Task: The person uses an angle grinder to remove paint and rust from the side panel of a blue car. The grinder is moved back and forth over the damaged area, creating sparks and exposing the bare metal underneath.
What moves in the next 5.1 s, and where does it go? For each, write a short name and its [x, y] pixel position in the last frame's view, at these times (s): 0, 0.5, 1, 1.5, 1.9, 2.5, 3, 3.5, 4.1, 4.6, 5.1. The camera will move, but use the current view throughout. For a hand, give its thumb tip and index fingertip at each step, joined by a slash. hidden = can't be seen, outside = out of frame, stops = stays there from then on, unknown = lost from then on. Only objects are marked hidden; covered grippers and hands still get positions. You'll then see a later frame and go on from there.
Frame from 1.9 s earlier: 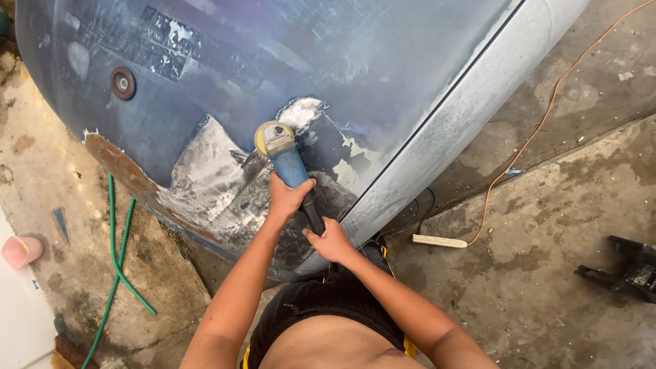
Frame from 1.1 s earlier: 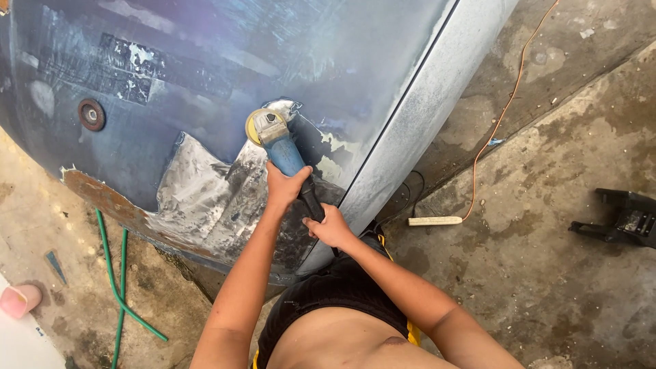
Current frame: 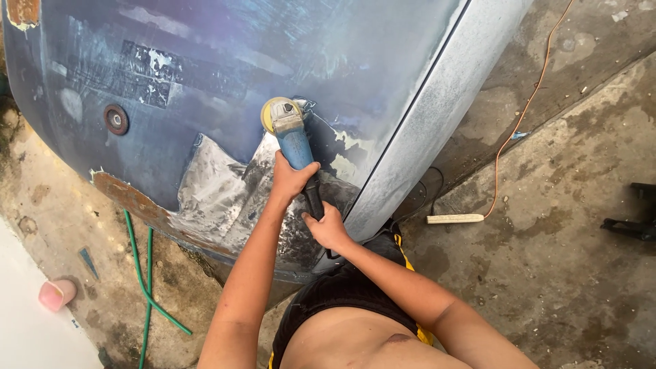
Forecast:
left hand: [321, 165]/[289, 152] [320, 167]/[287, 152] [317, 168]/[288, 154] [305, 170]/[277, 144] [303, 169]/[275, 144] [303, 169]/[277, 145] [306, 170]/[279, 145] stops
right hand: [306, 213]/[310, 220] [302, 216]/[304, 223] [303, 217]/[306, 223] [271, 212]/[273, 217] [268, 211]/[272, 219] [269, 214]/[272, 219] [271, 214]/[273, 220] [274, 214]/[277, 220] [274, 216]/[275, 223] [276, 217]/[278, 222] [281, 216]/[283, 222]

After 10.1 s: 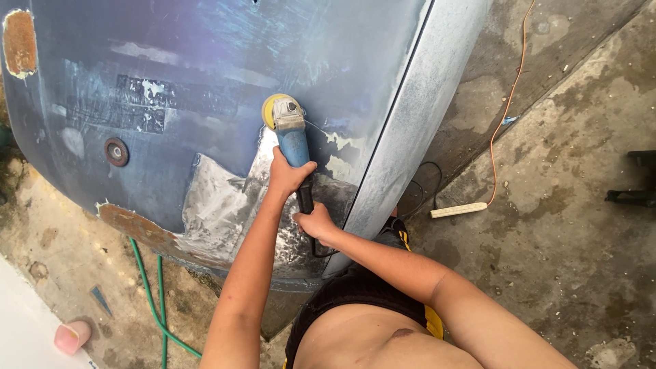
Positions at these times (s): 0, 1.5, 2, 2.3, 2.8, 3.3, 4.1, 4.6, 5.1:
blue angle grinder with yellow disc: [293, 147] [298, 142] [300, 138] [299, 137] [298, 136] [307, 134] [301, 134] [301, 142] [296, 156]
left hand: [315, 165]/[286, 150] [325, 156]/[295, 150] [330, 152]/[301, 148] [332, 150]/[303, 147] [333, 149]/[303, 148] [339, 147]/[306, 146] [335, 145]/[301, 146] [329, 153]/[295, 149] [318, 151]/[301, 161]
right hand: [296, 214]/[298, 218] [306, 195]/[311, 208] [308, 192]/[315, 206] [309, 192]/[316, 205] [310, 190]/[316, 206] [316, 190]/[322, 207] [316, 189]/[321, 205] [310, 198]/[316, 213] [320, 204]/[326, 217]

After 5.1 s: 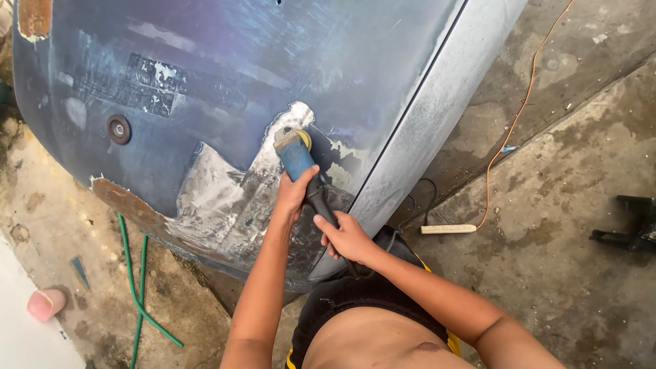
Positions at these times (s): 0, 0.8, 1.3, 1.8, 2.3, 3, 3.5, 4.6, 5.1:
blue angle grinder with yellow disc: [298, 165] [294, 158] [290, 158] [288, 159] [286, 156] [291, 164] [288, 169] [284, 181] [285, 182]
left hand: [321, 164]/[302, 168] [322, 170]/[287, 149] [308, 174]/[283, 148] [306, 175]/[281, 148] [308, 171]/[279, 148] [312, 180]/[285, 157] [307, 184]/[283, 161] [306, 196]/[279, 174] [308, 197]/[275, 173]
right hand: [315, 216]/[319, 228] [277, 223]/[284, 232] [267, 215]/[271, 224] [265, 218]/[270, 226] [271, 220]/[277, 228] [274, 228]/[281, 236] [270, 230]/[275, 240] [270, 244]/[276, 251] [271, 246]/[278, 253]

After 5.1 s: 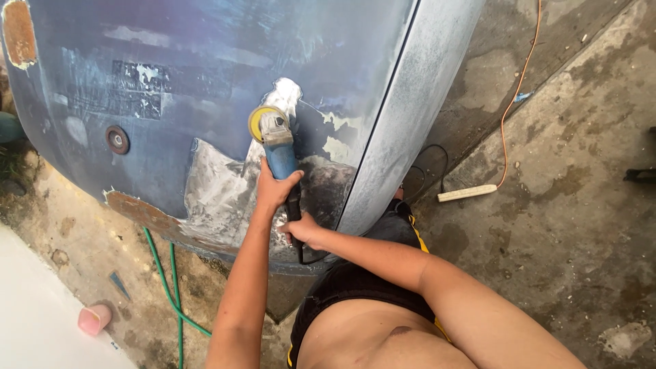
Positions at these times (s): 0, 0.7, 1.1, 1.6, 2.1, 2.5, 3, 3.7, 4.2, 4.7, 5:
blue angle grinder with yellow disc: [281, 160] [282, 141] [289, 133] [278, 150] [270, 143] [269, 138] [271, 131] [275, 119] [280, 119] [283, 114] [285, 111]
left hand: [306, 171]/[270, 154] [306, 144]/[273, 138] [311, 123]/[290, 137] [284, 131]/[288, 147] [256, 126]/[271, 141] [255, 123]/[268, 137] [258, 113]/[272, 128] [260, 103]/[273, 121] [271, 105]/[277, 121] [285, 112]/[286, 116] [287, 109]/[292, 113]
right hand: [278, 227]/[285, 234] [296, 208]/[302, 212] [325, 184]/[342, 192] [325, 172]/[344, 186] [329, 162]/[339, 173] [322, 157]/[331, 169] [324, 155]/[331, 167] [322, 152]/[330, 167] [322, 159]/[326, 175] [313, 157]/[322, 177] [312, 155]/[322, 177]

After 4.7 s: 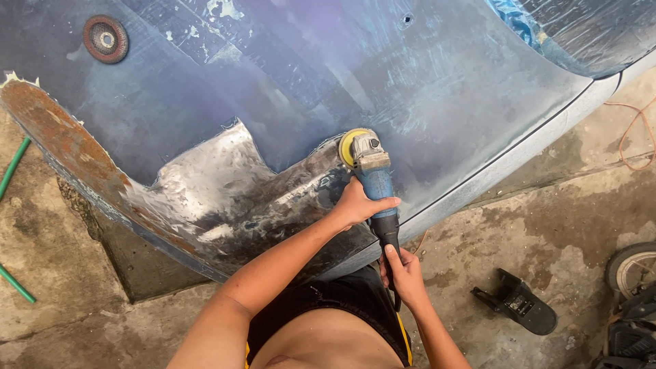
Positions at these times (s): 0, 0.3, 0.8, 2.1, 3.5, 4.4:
blue angle grinder with yellow disc: [377, 187] [383, 186] [384, 183] [378, 183] [361, 194] [361, 194]
left hand: [398, 201]/[370, 182] [404, 201]/[377, 184] [405, 199]/[377, 183] [400, 198]/[373, 182] [385, 204]/[347, 189] [383, 206]/[345, 188]

